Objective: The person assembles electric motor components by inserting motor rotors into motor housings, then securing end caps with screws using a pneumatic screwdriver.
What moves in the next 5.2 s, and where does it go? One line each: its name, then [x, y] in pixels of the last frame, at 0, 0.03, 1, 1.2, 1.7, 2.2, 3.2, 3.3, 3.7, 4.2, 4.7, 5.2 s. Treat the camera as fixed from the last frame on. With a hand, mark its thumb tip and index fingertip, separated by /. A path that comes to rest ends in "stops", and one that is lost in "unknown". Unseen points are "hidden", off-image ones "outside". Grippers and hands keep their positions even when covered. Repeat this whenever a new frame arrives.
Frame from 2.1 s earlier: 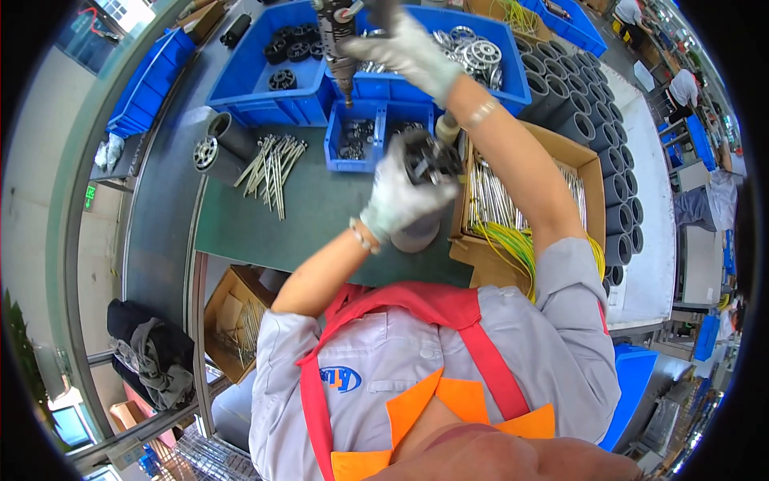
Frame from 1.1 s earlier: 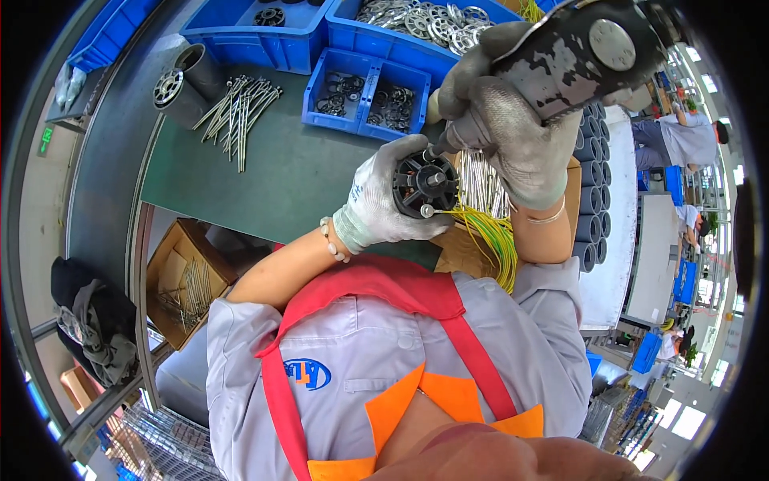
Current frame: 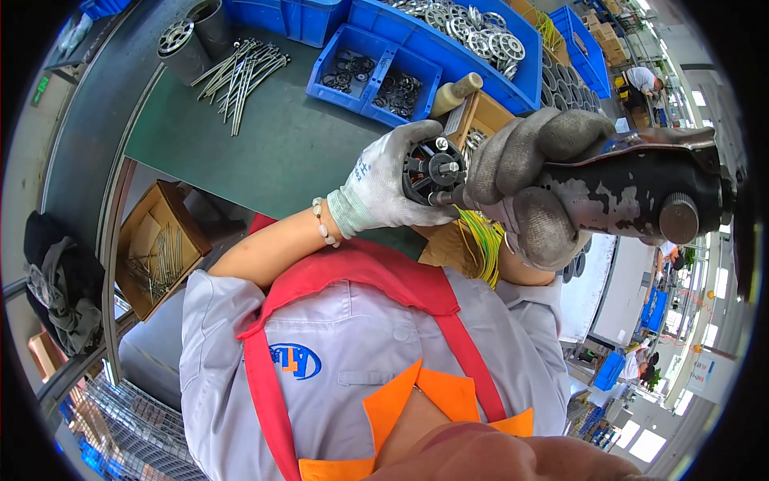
pneumatic screwdriver: [607, 192] [607, 192] [586, 58] outside stops
assembled motor with ground wire: [433, 171] [433, 171] [449, 166] [433, 169] [402, 130] [167, 176] [78, 180] [82, 164] [90, 143] stops
right hand: [505, 236]/[553, 125] [505, 235]/[554, 121] [537, 76]/[554, 27] [532, 133]/[586, 98] [428, 188]/[408, 171] [324, 204]/[323, 166] [518, 118]/[517, 110] [528, 85]/[527, 79] [478, 43]/[481, 38] [418, 191]/[412, 172] [454, 243]/[459, 225] [523, 297]/[532, 291]

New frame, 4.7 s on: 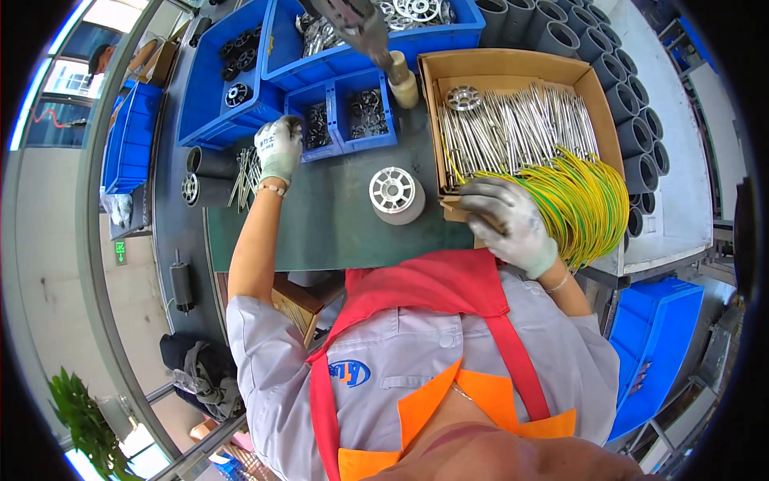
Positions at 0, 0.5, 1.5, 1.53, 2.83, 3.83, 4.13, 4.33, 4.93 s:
silver spoked end cap: [392, 190] [392, 190] [392, 190] [392, 190] [392, 191] [398, 198] [395, 197] [396, 197] [388, 209]
copper-wound motor rotor: hidden hidden [633, 366] [636, 361] [488, 196] [475, 223] [383, 226] [344, 204] [357, 199]
left hand: [299, 125]/[300, 123] [299, 125]/[299, 118] [298, 121]/[293, 115] [303, 120]/[298, 115] [398, 214]/[383, 172] [422, 221]/[391, 177] [420, 217]/[391, 177] stops
right hand: [470, 224]/[463, 205] [592, 241]/[599, 229] [638, 346]/[639, 351] [636, 348]/[638, 352] [486, 219]/[486, 176] [483, 227]/[485, 207] [465, 227]/[477, 204] [402, 199]/[404, 177] [382, 198]/[381, 173]

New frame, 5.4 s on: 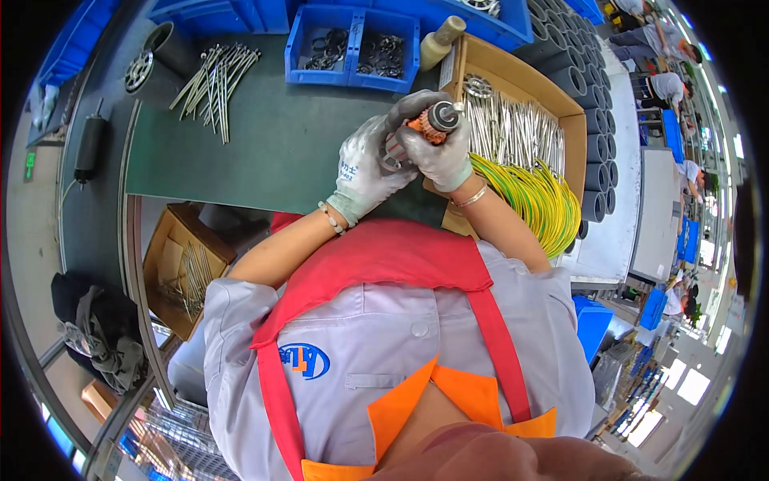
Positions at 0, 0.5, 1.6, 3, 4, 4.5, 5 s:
silver spoked end cap: [393, 156] hidden [379, 152] [440, 162] hidden hidden hidden
copper-wound motor rotor: [423, 130] [406, 137] [370, 143] [438, 151] hidden hidden [404, 172]
beige guide sleeve: [439, 43] [439, 44] [437, 95] [437, 95] [437, 95] [492, 90] [439, 43]
grey cylindrical motor housing: hidden hidden [615, 209] [539, 227] [468, 101] [393, 158] [405, 169]
left hand: [413, 171]/[399, 125] [412, 170]/[397, 116] [388, 163]/[373, 115] [499, 219]/[505, 178] [437, 161]/[442, 41] [392, 195]/[399, 121] [395, 197]/[385, 132]
right hand: [396, 134]/[403, 112] [437, 40]/[458, 23] [603, 201]/[611, 197] [575, 257]/[570, 214] [505, 142]/[509, 43] [544, 72]/[534, 16] [444, 24]/[456, 13]

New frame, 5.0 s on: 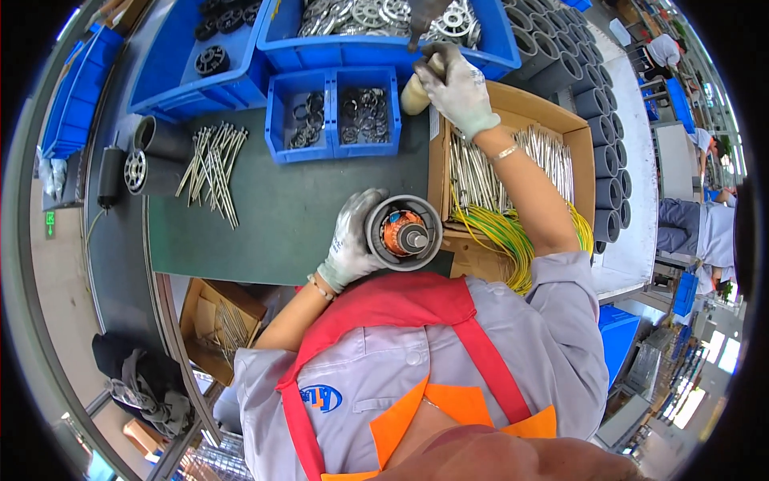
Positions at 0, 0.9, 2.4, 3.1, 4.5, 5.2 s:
black spoked end cap: hidden hidden hidden [180, 88] [471, 203] [416, 246]
left hand: [399, 257]/[380, 196] [410, 246]/[378, 198] [219, 57]/[213, 43] [180, 98]/[173, 86] [404, 261]/[395, 200] [378, 276]/[363, 160]
right hand: [417, 68]/[429, 51] [402, 271]/[402, 185] [350, 113]/[347, 113] [349, 115]/[344, 109] [445, 238]/[478, 153] [414, 279]/[408, 207]

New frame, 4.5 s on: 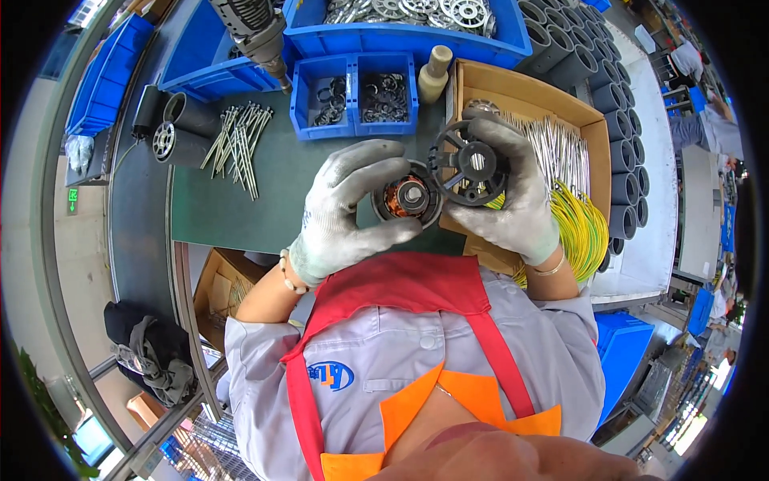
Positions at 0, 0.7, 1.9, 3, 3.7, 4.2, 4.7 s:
black spoked end cap: [470, 164] [414, 196] stops
long steel bolt: hidden hidden hidden [311, 121] [395, 90] [410, 153] [416, 160]
left hand: [409, 227]/[402, 165] [377, 226]/[374, 128] [257, 169]/[243, 175] [315, 127]/[336, 84] [405, 128]/[420, 94] [417, 240]/[416, 135] [410, 244]/[408, 157]
right hand: [451, 207]/[480, 124] [418, 245]/[410, 166] [416, 252]/[409, 165] [568, 132]/[562, 130] [537, 234]/[521, 214] [540, 236]/[517, 211] [420, 249]/[387, 217]

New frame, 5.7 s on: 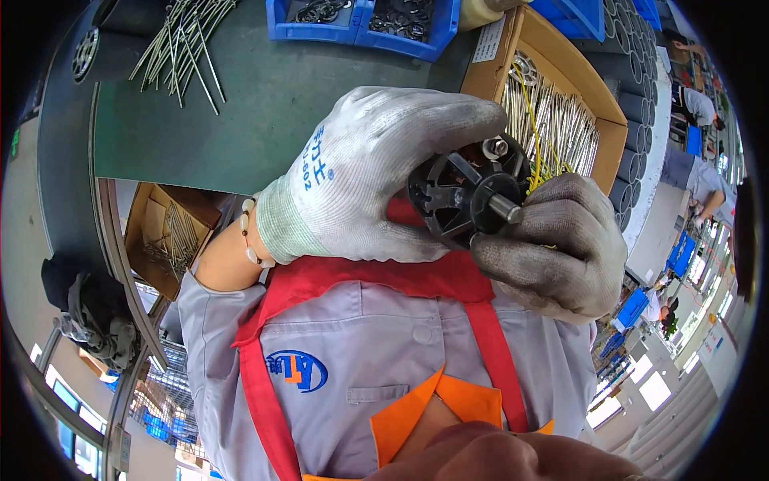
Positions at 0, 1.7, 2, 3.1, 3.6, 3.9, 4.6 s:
black spoked end cap: [471, 190] [465, 182] [471, 179] [465, 165] [464, 162] [463, 158] [447, 150]
long steel bolt: [495, 148] [491, 142] [488, 137] [469, 113] [465, 109] [464, 107] hidden
long steel bolt: hidden [462, 218] [466, 217] [456, 195] [454, 193] [453, 187] hidden
yellow-green ground wire: [533, 138] [510, 207] [513, 204] [518, 184] [516, 183] [514, 180] hidden
left hand: [428, 248]/[493, 119] [475, 239]/[475, 114] [479, 236]/[460, 104] [475, 216]/[458, 88] [474, 209]/[456, 85] [471, 202]/[451, 84] [467, 188]/[451, 85]
right hand: [505, 276]/[487, 248] [497, 154]/[499, 136] [504, 152]/[504, 125] unknown

